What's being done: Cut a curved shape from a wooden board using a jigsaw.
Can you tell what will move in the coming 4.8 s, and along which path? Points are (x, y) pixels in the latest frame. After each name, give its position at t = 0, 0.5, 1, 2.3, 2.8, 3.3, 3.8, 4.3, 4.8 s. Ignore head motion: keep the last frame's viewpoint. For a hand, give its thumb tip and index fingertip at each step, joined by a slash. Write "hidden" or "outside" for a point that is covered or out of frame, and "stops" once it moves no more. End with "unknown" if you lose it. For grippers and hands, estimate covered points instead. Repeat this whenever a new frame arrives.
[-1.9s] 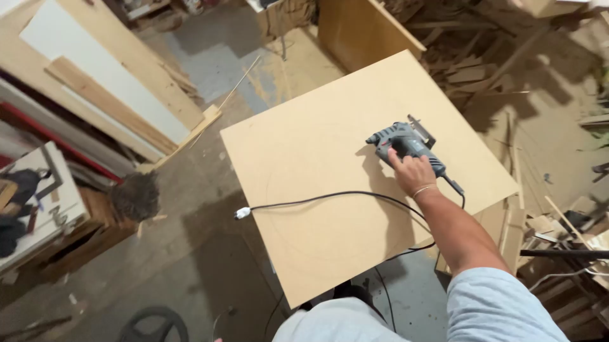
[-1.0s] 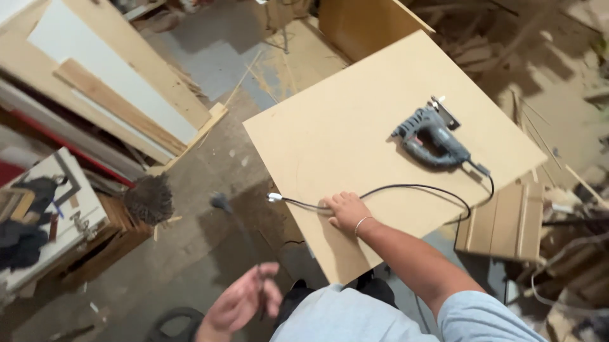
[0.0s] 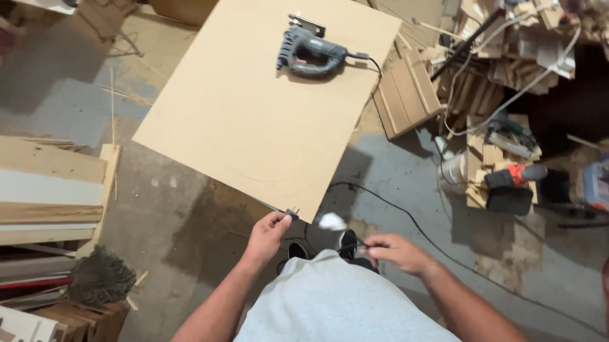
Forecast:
white extension cord socket: (332, 222) (424, 197) (383, 198) (297, 256) (292, 268) (286, 271) (296, 275) (363, 203) (344, 154)
black power plug: (290, 215) (290, 206) (330, 254) (330, 254) (320, 262) (315, 263) (319, 267) (375, 202) hidden
left hand: (286, 218)/(289, 220) (290, 214)/(292, 207) (329, 263)/(331, 249) (304, 259)/(306, 249) (298, 258)/(295, 268) (300, 263)/(290, 269) (313, 261)/(305, 269) (276, 232)/(278, 228) (271, 207)/(272, 210)
right hand: (369, 251)/(362, 252) (418, 206)/(424, 196) (374, 206)/(366, 196) (327, 245)/(324, 237) (318, 258)/(316, 247) (314, 267)/(317, 251) (316, 270)/(313, 251) (375, 201)/(374, 195) (331, 94)/(332, 84)

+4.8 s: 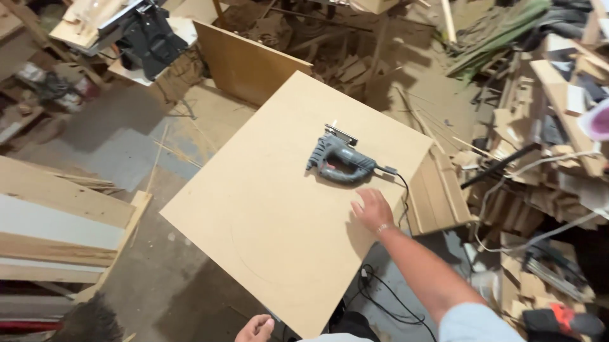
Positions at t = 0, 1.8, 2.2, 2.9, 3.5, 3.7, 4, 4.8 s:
blue-gray corded jigsaw: (340, 159) outside outside outside outside outside outside (316, 327)
MDF board with penciled circles: (299, 198) hidden (272, 207) (286, 197) (281, 184) stops
right hand: (353, 204)/(357, 194) outside outside outside outside outside outside (323, 339)/(323, 340)

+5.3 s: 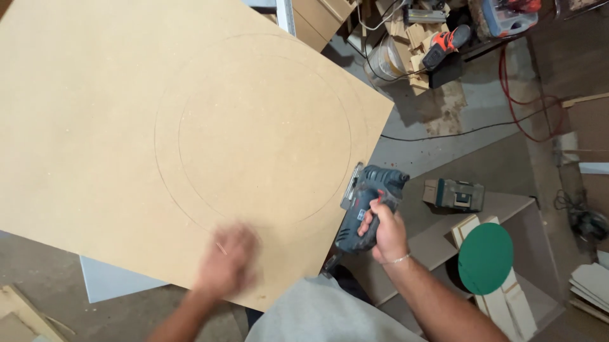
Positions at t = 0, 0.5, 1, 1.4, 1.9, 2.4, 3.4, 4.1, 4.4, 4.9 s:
blue-gray corded jigsaw: (368, 205) (393, 159) (401, 178) (389, 176) (387, 184) (379, 177) stops
MDF board with penciled circles: (176, 128) (199, 133) (205, 132) (197, 128) (185, 123) (185, 123) (185, 123) (185, 123) (185, 123) (187, 134)
left hand: (259, 273)/(256, 239) (317, 293)/(314, 251) (280, 282)/(275, 273) (292, 139)/(269, 103) (294, 135)/(268, 101) (293, 132)/(268, 99) (293, 135)/(267, 99) (292, 139)/(267, 101) (253, 124)/(232, 95) (9, 130)/outside
right hand: (372, 205)/(372, 211) (395, 151)/(397, 164) (403, 172)/(407, 183) (393, 171)/(391, 176) (401, 183)/(392, 179) (382, 176)/(381, 185) (387, 175)/(385, 182) (380, 171)/(378, 187) (380, 172)/(381, 183) (380, 170)/(374, 159)

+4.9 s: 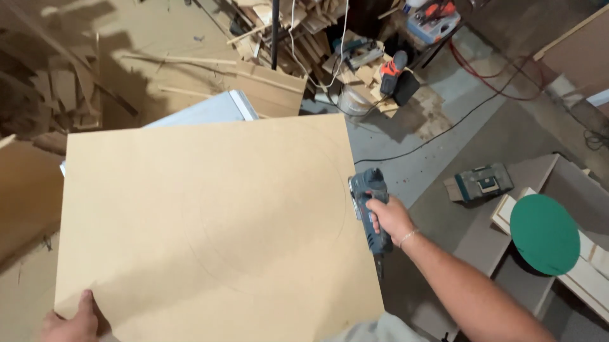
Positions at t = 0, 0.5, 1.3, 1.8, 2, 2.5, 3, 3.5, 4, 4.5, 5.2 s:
blue-gray corded jigsaw: (371, 208) (373, 185) (377, 190) (378, 186) (377, 187) (382, 186) (380, 183) (378, 179) (381, 179) stops
left hand: (86, 293)/(64, 319) (118, 336)/outside (301, 225)/(270, 194) (299, 215)/(269, 189) stops
right hand: (370, 205)/(363, 197) (372, 181)/(377, 189) (371, 185)/(373, 186) (380, 182)/(383, 189) (379, 183)/(383, 192) (386, 184)/(390, 192) (384, 181)/(387, 187) (384, 178)/(386, 183) (388, 180)/(389, 183) (388, 177)/(389, 180) (389, 175)/(390, 178)

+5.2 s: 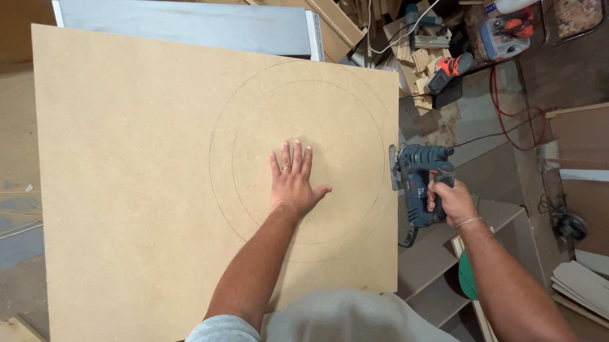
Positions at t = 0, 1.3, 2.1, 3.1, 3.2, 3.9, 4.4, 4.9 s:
blue-gray corded jigsaw: (422, 181) (422, 175) (421, 171) (421, 166) (421, 165) (420, 161) (419, 158) (420, 153)
right hand: (430, 186)/(429, 189) (430, 177)/(430, 185) (429, 172)/(429, 180) (429, 166)/(430, 177) (429, 166)/(431, 176) (429, 161)/(431, 173) (429, 160)/(430, 169) (431, 156)/(434, 168)

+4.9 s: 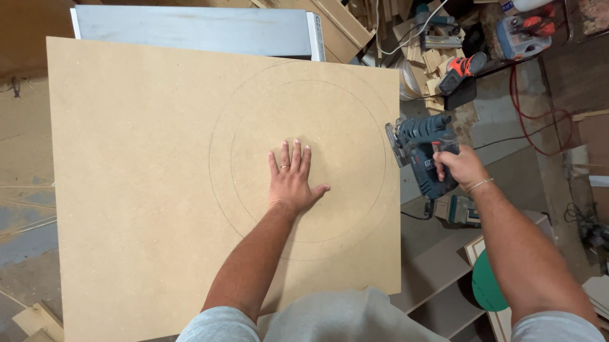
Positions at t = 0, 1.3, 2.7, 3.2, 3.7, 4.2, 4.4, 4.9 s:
blue-gray corded jigsaw: (423, 153) (422, 143) (420, 134) (420, 133) (422, 132) (421, 129) (422, 127) (421, 123)
right hand: (435, 156)/(438, 168) (432, 145)/(436, 156) (430, 137)/(432, 144) (430, 135)/(432, 140) (433, 135)/(434, 141) (433, 132)/(436, 140) stops

